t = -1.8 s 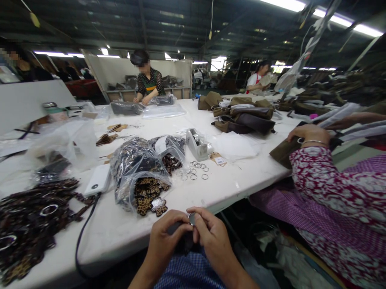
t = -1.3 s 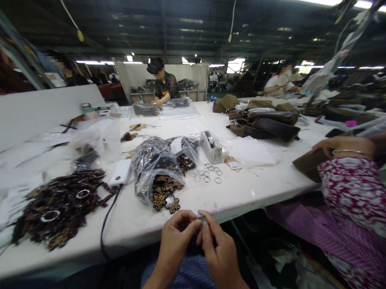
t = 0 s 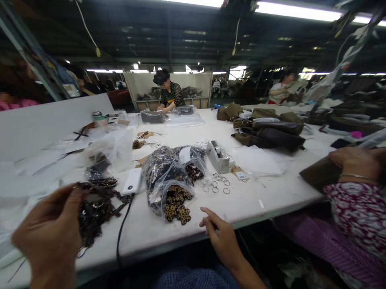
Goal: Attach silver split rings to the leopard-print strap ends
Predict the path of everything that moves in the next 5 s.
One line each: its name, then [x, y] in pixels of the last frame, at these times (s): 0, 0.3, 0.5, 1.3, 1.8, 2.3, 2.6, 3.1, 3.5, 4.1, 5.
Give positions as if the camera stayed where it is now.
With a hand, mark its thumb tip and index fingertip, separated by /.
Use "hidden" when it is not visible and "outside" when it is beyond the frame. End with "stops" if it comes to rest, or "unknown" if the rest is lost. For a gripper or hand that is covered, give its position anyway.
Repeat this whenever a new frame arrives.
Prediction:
silver split ring: hidden hidden hidden [216, 190] [214, 222] [231, 199] [231, 203] [228, 213] [228, 220] [233, 221] [233, 219]
leopard-print flower charm: hidden hidden hidden [187, 213] [204, 211] [224, 207] [223, 208] [224, 219] [226, 229] [229, 227] [229, 226]
right hand: [206, 220]/[202, 209] [210, 204]/[206, 199] [217, 191]/[215, 186] [219, 189]/[217, 188] [217, 221]/[212, 218] [237, 206]/[229, 203] [235, 208]/[227, 208] [233, 211]/[229, 211] [233, 216]/[224, 217] [244, 215]/[229, 213] [236, 223]/[228, 217]

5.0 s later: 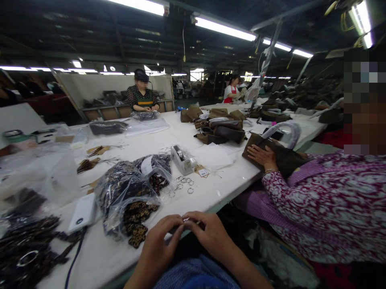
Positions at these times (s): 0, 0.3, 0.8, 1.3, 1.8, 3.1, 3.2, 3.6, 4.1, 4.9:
silver split ring: [185, 220] [186, 217] [189, 219] [189, 219] [182, 215] [182, 225] [182, 222] [178, 223] [180, 225] [189, 212]
leopard-print flower charm: [183, 228] [183, 227] [186, 228] [184, 227] [181, 219] [170, 220] [168, 218] [174, 232] [177, 229] [182, 213]
left hand: [184, 229]/[187, 228] [182, 226]/[185, 226] [184, 229]/[186, 229] [182, 228]/[185, 226] [181, 219]/[182, 217] [167, 219]/[169, 219] [168, 223]/[169, 224] [173, 231]/[176, 229] [174, 229]/[176, 229] [162, 177]/[161, 177]
right hand: [186, 223]/[181, 220] [189, 214]/[187, 215] [191, 215]/[188, 217] [190, 212]/[188, 216] [186, 210]/[183, 209] [181, 218]/[180, 215] [181, 215]/[180, 217] [178, 216]/[178, 219] [179, 217]/[179, 223] [187, 208]/[184, 209]

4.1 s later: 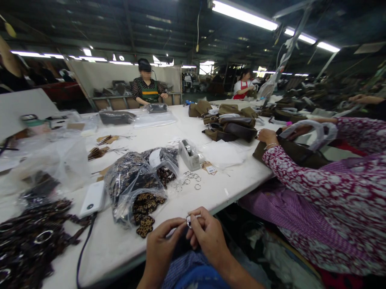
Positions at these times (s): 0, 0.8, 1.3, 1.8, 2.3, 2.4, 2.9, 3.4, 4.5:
silver split ring: [189, 221] [198, 209] [201, 207] [193, 216] [191, 218] [190, 219] [196, 211] [190, 215] hidden
leopard-print flower charm: [186, 225] [192, 209] [197, 208] [191, 221] [188, 213] [188, 212] [195, 214] [187, 210] hidden
dark braided strap: hidden [169, 174] [173, 176] [201, 203] [189, 207] [182, 207] [161, 228] [186, 232] hidden
left hand: [184, 224]/[185, 224] [170, 171]/[169, 170] [172, 178]/[172, 175] [186, 216]/[189, 212] [190, 206]/[191, 204] [181, 202]/[183, 202] [165, 207]/[165, 202] [186, 220]/[190, 220] [16, 210]/outside
right hand: [190, 214]/[189, 219] [197, 204]/[193, 205] [201, 202]/[196, 198] [196, 209]/[189, 213] [187, 220]/[183, 215] [192, 214]/[187, 208] [199, 206]/[194, 206] [192, 210]/[187, 210] [182, 219]/[179, 209]

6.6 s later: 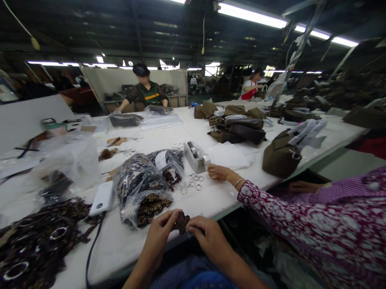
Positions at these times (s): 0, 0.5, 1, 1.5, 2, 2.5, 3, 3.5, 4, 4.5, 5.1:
silver split ring: [190, 230] [198, 216] [192, 219] [194, 223] [194, 218] [195, 220] [194, 225] [200, 210] [200, 207] [186, 223] [194, 217]
leopard-print flower charm: [182, 222] [179, 221] [187, 221] [192, 229] [192, 222] [194, 225] [193, 228] [195, 204] [193, 204] [188, 230] [192, 225]
dark braided strap: hidden hidden hidden hidden hidden hidden hidden hidden [175, 184] [191, 209] [185, 231]
left hand: [179, 213]/[183, 213] [177, 219]/[178, 217] [188, 225]/[190, 227] [193, 226]/[193, 231] [191, 226]/[192, 229] [190, 228]/[192, 228] [191, 225]/[189, 228] [180, 185]/[178, 184] [177, 187]/[174, 184] [184, 211]/[183, 209] [181, 219]/[183, 217]
right hand: [190, 228]/[183, 233] [197, 211]/[195, 214] [193, 215]/[192, 213] [193, 222]/[188, 224] [197, 214]/[190, 215] [196, 216]/[193, 227] [196, 220]/[191, 231] [202, 208]/[196, 200] [202, 202]/[197, 210] [188, 219]/[185, 227] [197, 210]/[192, 218]

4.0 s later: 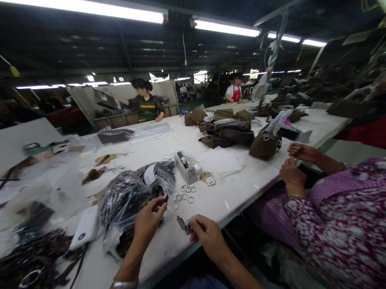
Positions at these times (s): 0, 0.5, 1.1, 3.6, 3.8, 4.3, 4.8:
silver split ring: [189, 226] [173, 248] [181, 240] hidden hidden hidden hidden
leopard-print flower charm: [182, 223] [175, 257] [179, 251] hidden hidden hidden hidden
dark braided strap: [165, 201] [179, 231] [170, 260] hidden hidden hidden hidden
dark strap keychain with silver ring: hidden hidden hidden hidden hidden outside [130, 279]
left hand: [165, 204]/[163, 201] [170, 234]/[171, 231] [166, 246]/[170, 242] outside outside [35, 287]/[36, 283] [137, 262]/[148, 263]
right hand: [190, 220]/[187, 230] [175, 244]/[172, 254] [183, 232]/[180, 241] [196, 223]/[195, 220] [194, 229]/[193, 224] [188, 238]/[188, 233] [140, 266]/[130, 256]

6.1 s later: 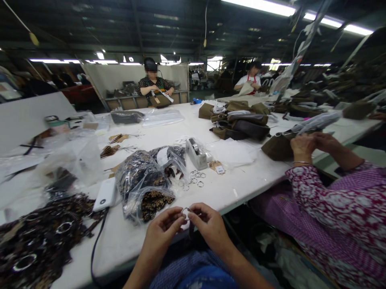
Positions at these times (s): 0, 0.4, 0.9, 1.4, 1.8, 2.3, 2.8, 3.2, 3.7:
dark strap keychain with silver ring: [189, 224] [187, 220] [188, 219] [189, 224] [188, 240] [182, 248] [186, 242] [199, 239] [203, 238]
left hand: [185, 217]/[183, 211] [182, 213]/[184, 209] [184, 214]/[185, 210] [184, 217]/[184, 215] [185, 239]/[184, 232] [179, 244]/[180, 236] [181, 233]/[183, 229] [163, 207]/[165, 202] [169, 201]/[172, 196]
right hand: [188, 213]/[188, 212] [191, 216]/[185, 214] [195, 211]/[190, 213] [192, 218]/[190, 222] [192, 234]/[189, 240] [185, 251]/[183, 235] [184, 229]/[184, 236] [194, 219]/[194, 227] [198, 217]/[196, 225]

